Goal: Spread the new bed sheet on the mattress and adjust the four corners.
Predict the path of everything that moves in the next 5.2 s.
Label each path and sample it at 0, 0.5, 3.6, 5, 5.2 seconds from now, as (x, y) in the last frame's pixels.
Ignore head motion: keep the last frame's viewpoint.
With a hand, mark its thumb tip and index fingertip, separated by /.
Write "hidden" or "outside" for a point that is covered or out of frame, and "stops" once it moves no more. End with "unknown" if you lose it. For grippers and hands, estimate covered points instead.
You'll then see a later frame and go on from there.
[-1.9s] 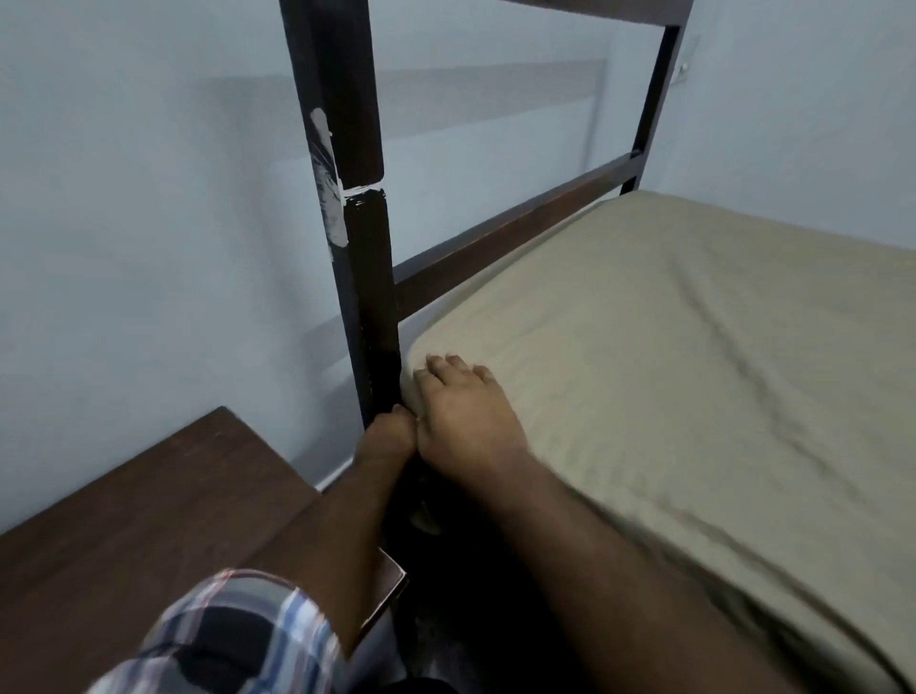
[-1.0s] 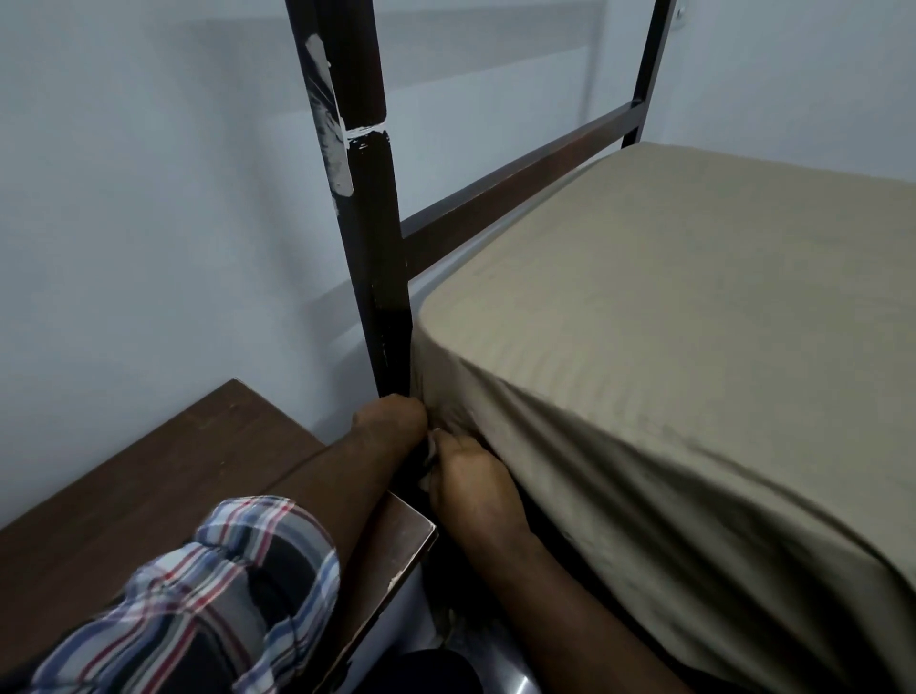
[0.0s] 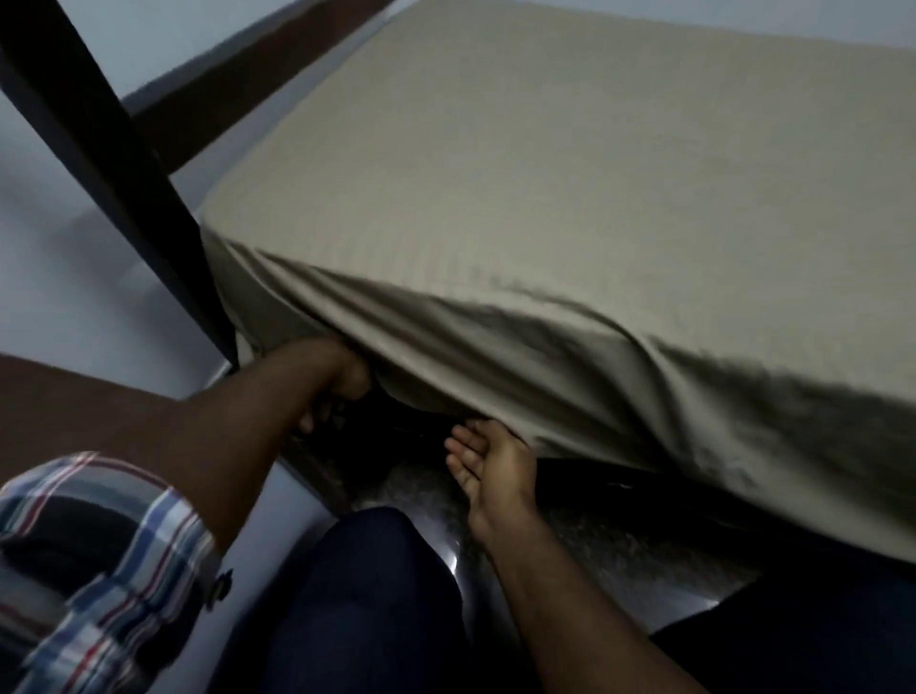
beige striped bed sheet: (687, 215) (706, 213) (630, 175) (814, 233) (826, 242)
left hand: (356, 395)/(341, 413) (421, 393)/(425, 377) (301, 342)/(332, 332) (679, 476)/(686, 461) (719, 472)/(737, 472)
right hand: (477, 426)/(460, 422) (540, 426)/(521, 417) (567, 405)/(552, 375) (789, 492)/(791, 483) (789, 505)/(806, 500)

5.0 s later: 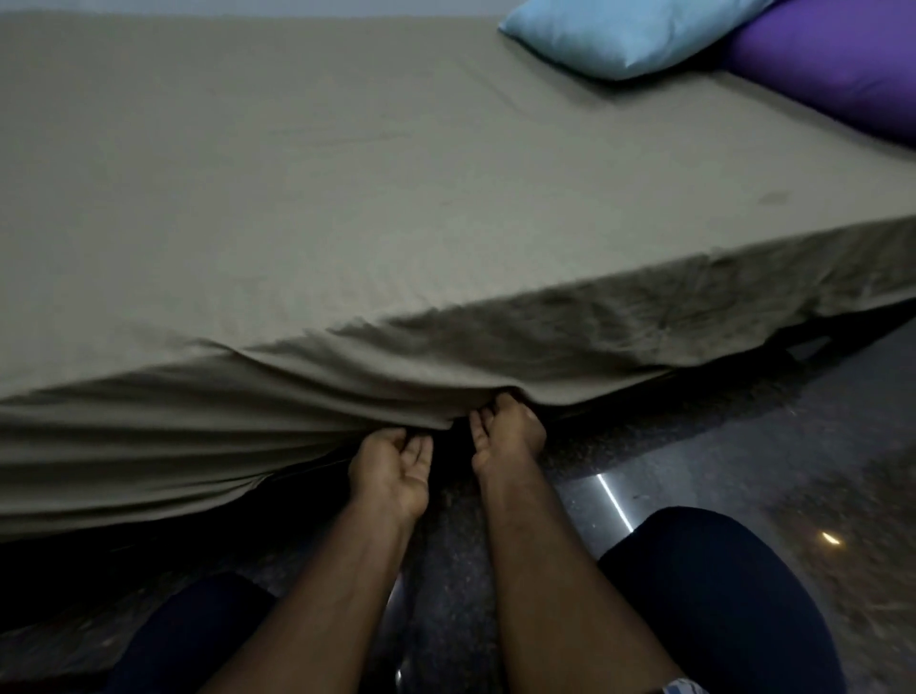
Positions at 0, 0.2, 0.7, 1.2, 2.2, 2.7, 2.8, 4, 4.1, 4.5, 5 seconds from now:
beige striped bed sheet: (415, 186) (419, 192) (433, 191) (432, 192) (423, 195) (413, 189) (409, 187) (361, 210) stops
left hand: (408, 434)/(412, 417) (437, 412)/(445, 407) (429, 442)/(438, 441) (395, 415)/(421, 416) (266, 469)/(277, 457) (130, 447)/(175, 401) (127, 450)/(178, 400) outside outside outside outside
right hand: (493, 399)/(494, 390) (499, 408)/(504, 399) (536, 399)/(539, 392) (559, 366)/(519, 363) (467, 404)/(443, 412) (478, 376)/(434, 377) (478, 378)/(435, 381) (286, 247)/(281, 241) (253, 278)/(276, 283) (262, 282)/(267, 293) (242, 260)/(300, 245)

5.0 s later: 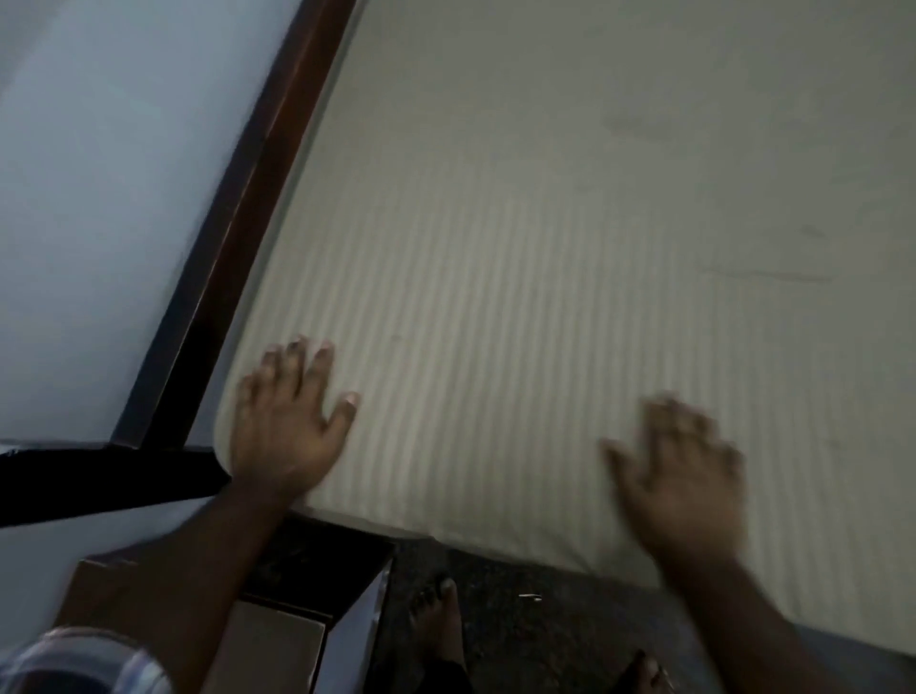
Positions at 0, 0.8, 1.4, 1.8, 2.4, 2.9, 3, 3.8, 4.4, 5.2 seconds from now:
left hand: (349, 401)/(323, 353) (459, 402)/(449, 355) (643, 502)/(631, 438) (501, 445)/(478, 391) (345, 277)/(312, 236) (387, 220)/(375, 182) (372, 185)/(345, 153) (416, 119)/(398, 82) (440, 62)/(419, 24) (433, 34)/(409, 4)
right hand: (614, 451)/(655, 417) (629, 450)/(676, 423) (702, 501)/(736, 455) outside (671, 304)/(714, 283) (529, 229)/(557, 201) (599, 194)/(642, 179) (488, 130)/(514, 102) (565, 51)/(602, 29) (434, 16)/outside

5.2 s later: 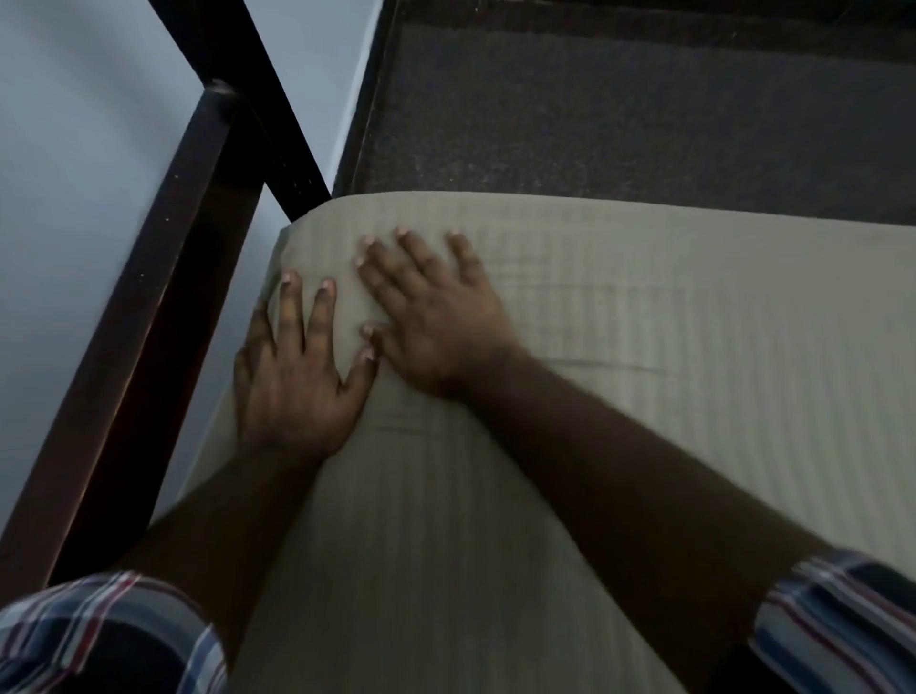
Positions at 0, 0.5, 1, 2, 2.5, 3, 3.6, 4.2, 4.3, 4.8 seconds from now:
left hand: (368, 346)/(322, 286) (370, 352)/(324, 286) (509, 418)/(501, 341) outside/(800, 625) outside outside outside outside outside outside
right hand: (368, 328)/(366, 262) (634, 295)/(674, 236) (549, 442)/(561, 364) outside/(887, 670) outside outside outside outside outside outside

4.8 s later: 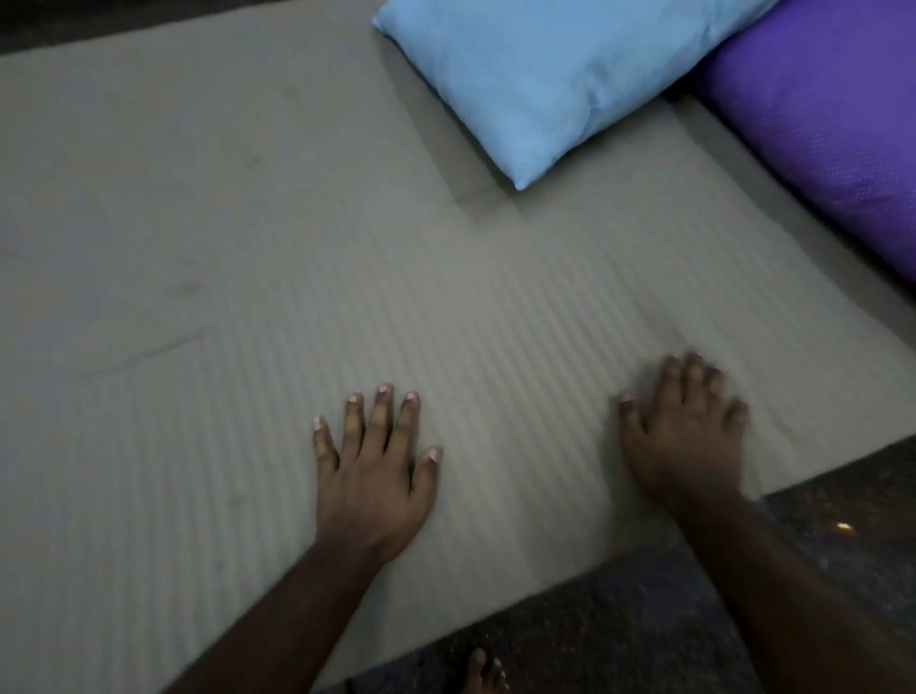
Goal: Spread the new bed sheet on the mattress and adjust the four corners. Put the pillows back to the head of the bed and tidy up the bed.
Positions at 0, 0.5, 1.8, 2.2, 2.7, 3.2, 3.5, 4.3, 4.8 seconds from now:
light blue pillow: (565, 54) (565, 54) (565, 54) (565, 54) (565, 54) (565, 54) (565, 54) (609, 57) (322, 148)
left hand: (430, 454)/(406, 401) (327, 348)/(310, 308) (191, 193)/(177, 163) (169, 149)/(137, 119) (163, 141)/(124, 114) (166, 144)/(125, 114) (163, 138)/(120, 117) (560, 71)/(544, 74) (316, 99)/(346, 146)
right hand: (628, 397)/(674, 370) (524, 288)/(560, 262) (200, 196)/(196, 167) (220, 111)/(227, 80) (163, 93)/(154, 61) (230, 80)/(240, 47) (359, 88)/(382, 65) outside outside

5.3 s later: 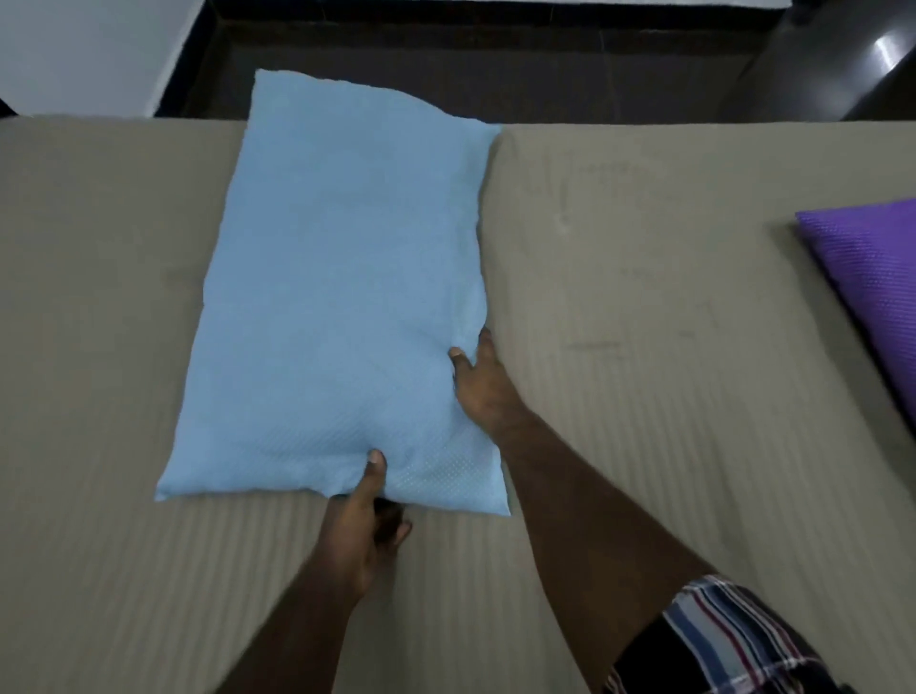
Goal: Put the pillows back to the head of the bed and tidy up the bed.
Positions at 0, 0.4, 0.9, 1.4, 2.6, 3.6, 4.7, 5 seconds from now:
light blue pillow: (351, 293) (333, 302) (333, 302) (333, 302) (333, 302) (333, 302) hidden hidden
purple dotted pillow: (873, 279) (873, 279) (873, 279) outside (315, 304) (493, 474) hidden hidden
left hand: (386, 453)/(404, 466) (616, 488)/(621, 506) outside outside (389, 367)/(328, 301) (660, 635)/(615, 568) outside/(868, 614) outside/(867, 612)
right hand: (452, 348)/(478, 326) (617, 396)/(648, 368) outside outside (373, 420)/(415, 345) (704, 645)/(717, 586) outside outside

